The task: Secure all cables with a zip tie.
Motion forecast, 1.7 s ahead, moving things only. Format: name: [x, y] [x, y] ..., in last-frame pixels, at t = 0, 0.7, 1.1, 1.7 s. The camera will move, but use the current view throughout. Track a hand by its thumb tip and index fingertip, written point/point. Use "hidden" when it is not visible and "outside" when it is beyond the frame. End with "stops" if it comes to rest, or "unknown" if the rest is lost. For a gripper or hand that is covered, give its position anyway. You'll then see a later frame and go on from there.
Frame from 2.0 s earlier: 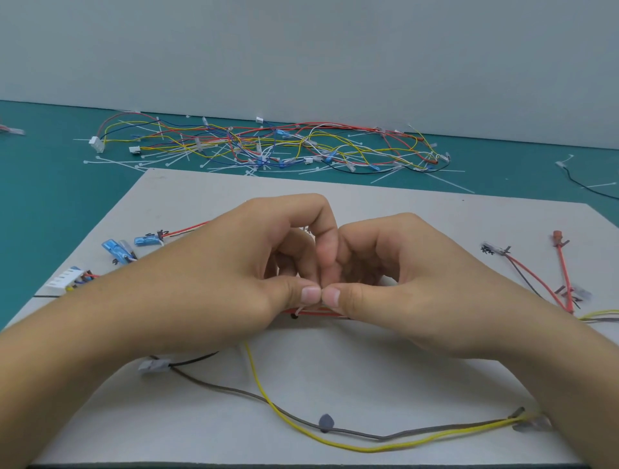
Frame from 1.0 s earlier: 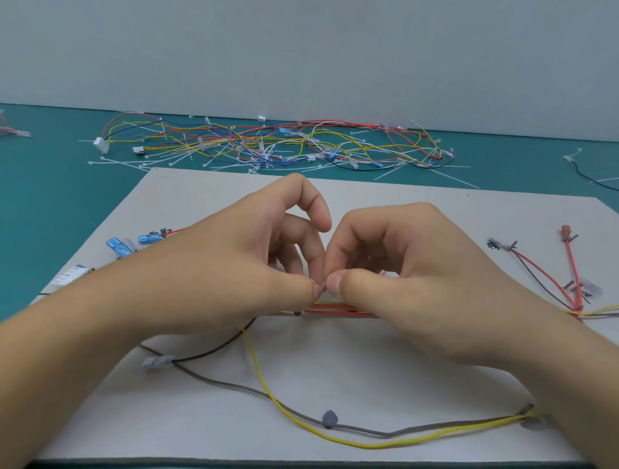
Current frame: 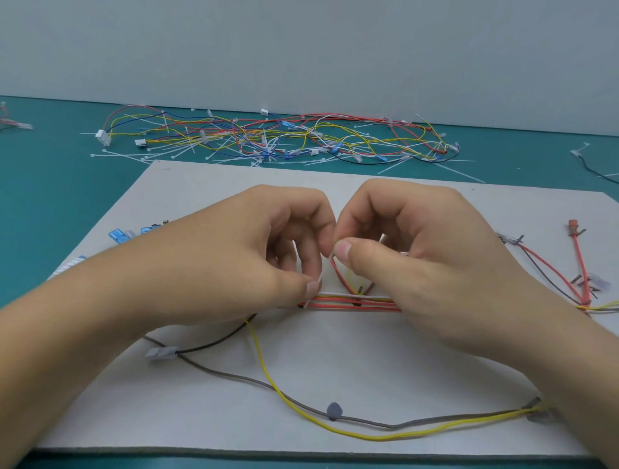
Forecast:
white zip tie: [324, 271] [326, 267] [332, 259] [333, 259]
left hand: [318, 287]/[334, 259] [321, 286]/[322, 288] [321, 293]/[316, 293] [315, 297]/[303, 298]
right hand: [342, 245]/[340, 253] [344, 238]/[346, 245] [354, 221]/[357, 228] [355, 232]/[364, 238]

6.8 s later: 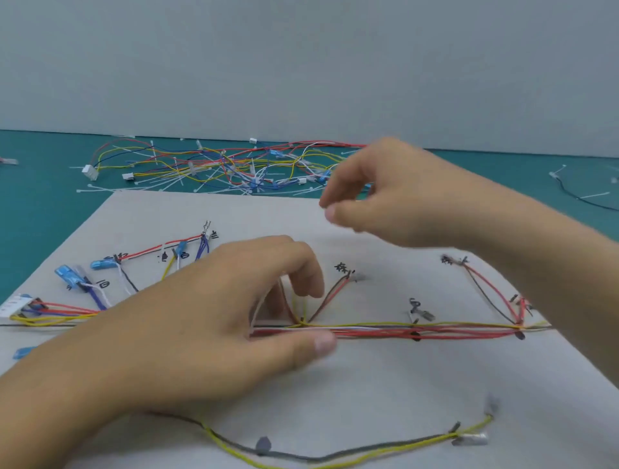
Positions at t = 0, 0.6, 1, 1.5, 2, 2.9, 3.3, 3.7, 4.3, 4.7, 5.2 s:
white zip tie: hidden hidden hidden hidden hidden [358, 231] [325, 261] [316, 278] [328, 255] [326, 257] [299, 296]
left hand: [362, 337]/[339, 320] [281, 232]/[259, 265] [265, 240]/[274, 255] [287, 239]/[287, 202] [302, 272]/[302, 286] [289, 269]/[281, 281] [299, 295]/[297, 290] [315, 303]/[303, 318] [292, 290]/[284, 295] [301, 337]/[287, 325] [293, 333]/[278, 330]
right hand: [329, 208]/[323, 206] [323, 188]/[313, 195] [316, 178]/[308, 183] [313, 251]/[308, 225] [325, 285]/[329, 255] [361, 236]/[357, 234] [344, 255]/[343, 260] [335, 259]/[328, 256] [330, 238]/[330, 233] [330, 240]/[329, 236] [311, 288]/[298, 288]

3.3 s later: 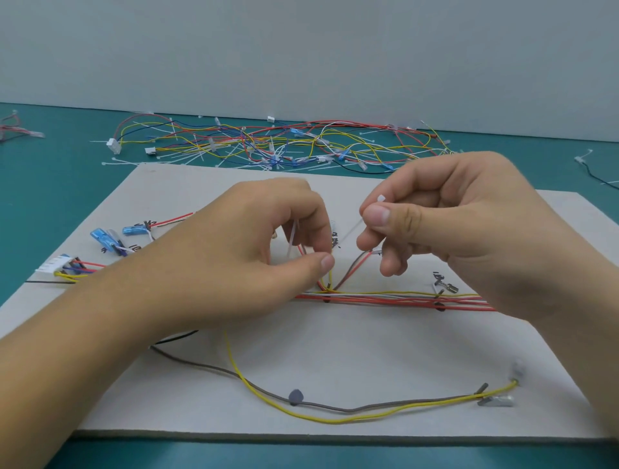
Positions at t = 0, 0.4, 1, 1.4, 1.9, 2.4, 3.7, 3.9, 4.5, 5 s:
white zip tie: [358, 225] [349, 241] [357, 222] [353, 226] [324, 265] [326, 258] [327, 270] [329, 270] [327, 285] [327, 283]
left hand: [329, 259]/[327, 255] [347, 266]/[335, 279] [324, 253]/[314, 260] [331, 300]/[315, 290] [323, 296]/[306, 295] [346, 341]/[342, 307] [328, 318]/[338, 316] [327, 305]/[324, 305] [336, 271]/[323, 267] [334, 277]/[306, 236]
right hand: [378, 218]/[374, 225] [370, 221]/[361, 220] [360, 206]/[361, 199] [358, 210]/[358, 205] [336, 257]/[324, 256] [329, 262]/[316, 263] [329, 268]/[321, 270] [334, 265]/[322, 268] [342, 268]/[337, 274] [339, 266]/[332, 270]

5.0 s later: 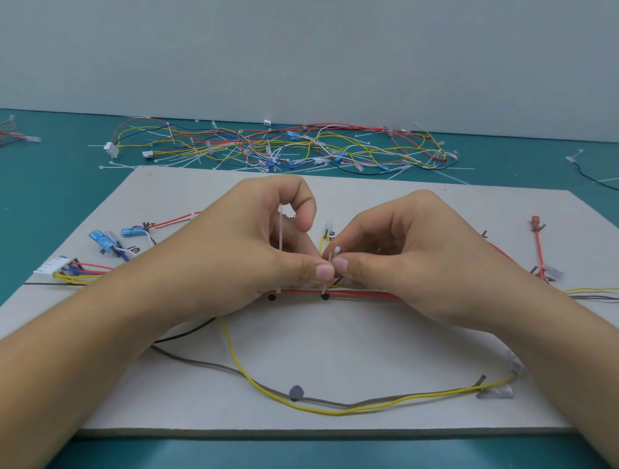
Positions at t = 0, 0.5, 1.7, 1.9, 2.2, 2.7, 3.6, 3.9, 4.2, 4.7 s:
white zip tie: [326, 280] [325, 280] [326, 283] [325, 284] [324, 286] [324, 288] [332, 287] [334, 287] [336, 282] [339, 269]
left hand: [333, 274]/[305, 233] [331, 264]/[301, 227] [330, 274]/[297, 232] [326, 271]/[297, 232] [327, 272]/[297, 232] [325, 273]/[294, 231] [346, 276]/[330, 267] [343, 277]/[336, 268] [339, 276]/[328, 273] [334, 281]/[325, 283]
right hand: [337, 263]/[331, 267] [335, 261]/[329, 271] [333, 264]/[326, 271] [340, 269]/[324, 274] [338, 255]/[328, 269] [337, 269]/[338, 270] [346, 264]/[346, 269] [340, 265]/[345, 269] [342, 261]/[344, 265] [345, 257]/[346, 261]

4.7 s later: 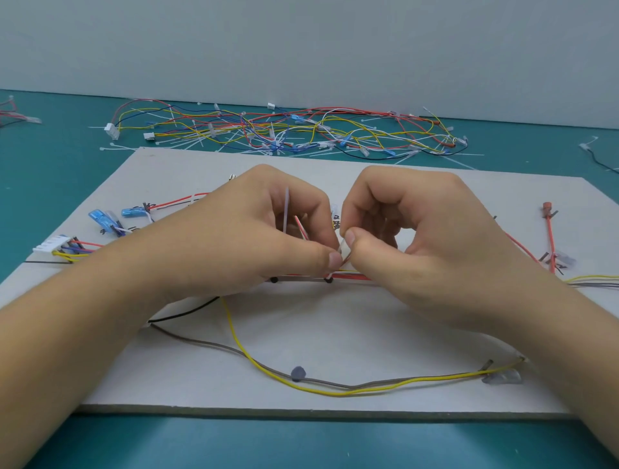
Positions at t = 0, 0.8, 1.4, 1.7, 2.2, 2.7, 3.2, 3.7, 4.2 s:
white zip tie: [343, 250] [344, 235] [348, 232] [350, 233] [344, 243] [350, 214] [350, 241] [350, 238] [346, 226]
left hand: [337, 262]/[329, 265] [335, 268]/[329, 266] [332, 266]/[329, 266] [331, 265]/[326, 267] [328, 265]/[324, 271] [332, 265]/[322, 268] [328, 264]/[320, 270] [328, 265]/[319, 273] [334, 265]/[324, 267]
right hand: [350, 237]/[351, 242] [365, 213]/[361, 219] [339, 241]/[343, 245] [346, 232]/[347, 235] [355, 226]/[354, 229] [343, 225]/[348, 226] [352, 226]/[358, 232] [356, 226]/[358, 231] [400, 200]/[399, 217]

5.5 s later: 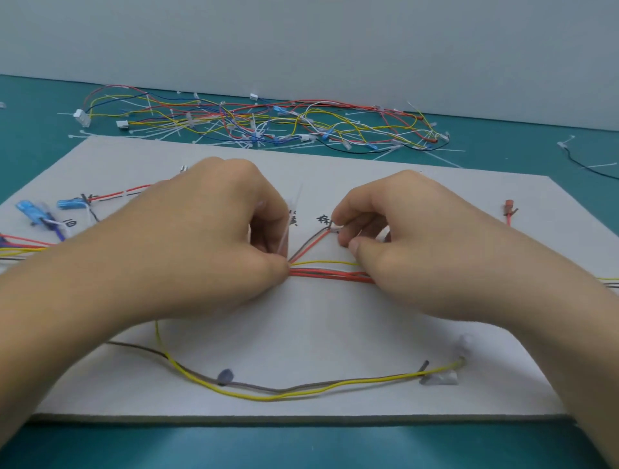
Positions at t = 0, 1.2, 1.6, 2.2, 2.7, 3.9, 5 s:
white assembly board: [285, 292] [248, 289] [182, 291] [171, 279] stops
multicolored wire harness: [293, 271] [281, 260] [254, 259] [313, 261] [311, 260] [317, 265] [317, 267]
left hand: [288, 260]/[293, 253] [269, 255]/[255, 249] [253, 256]/[255, 251] [309, 257]/[310, 254] [303, 258]/[306, 263] [309, 264]/[305, 269] [310, 261]/[300, 265]
right hand: [359, 236]/[334, 234] [340, 264]/[361, 243] [324, 256]/[330, 253] [327, 256]/[317, 243] [312, 256]/[316, 251] [322, 225]/[316, 217] [318, 143]/[316, 142]

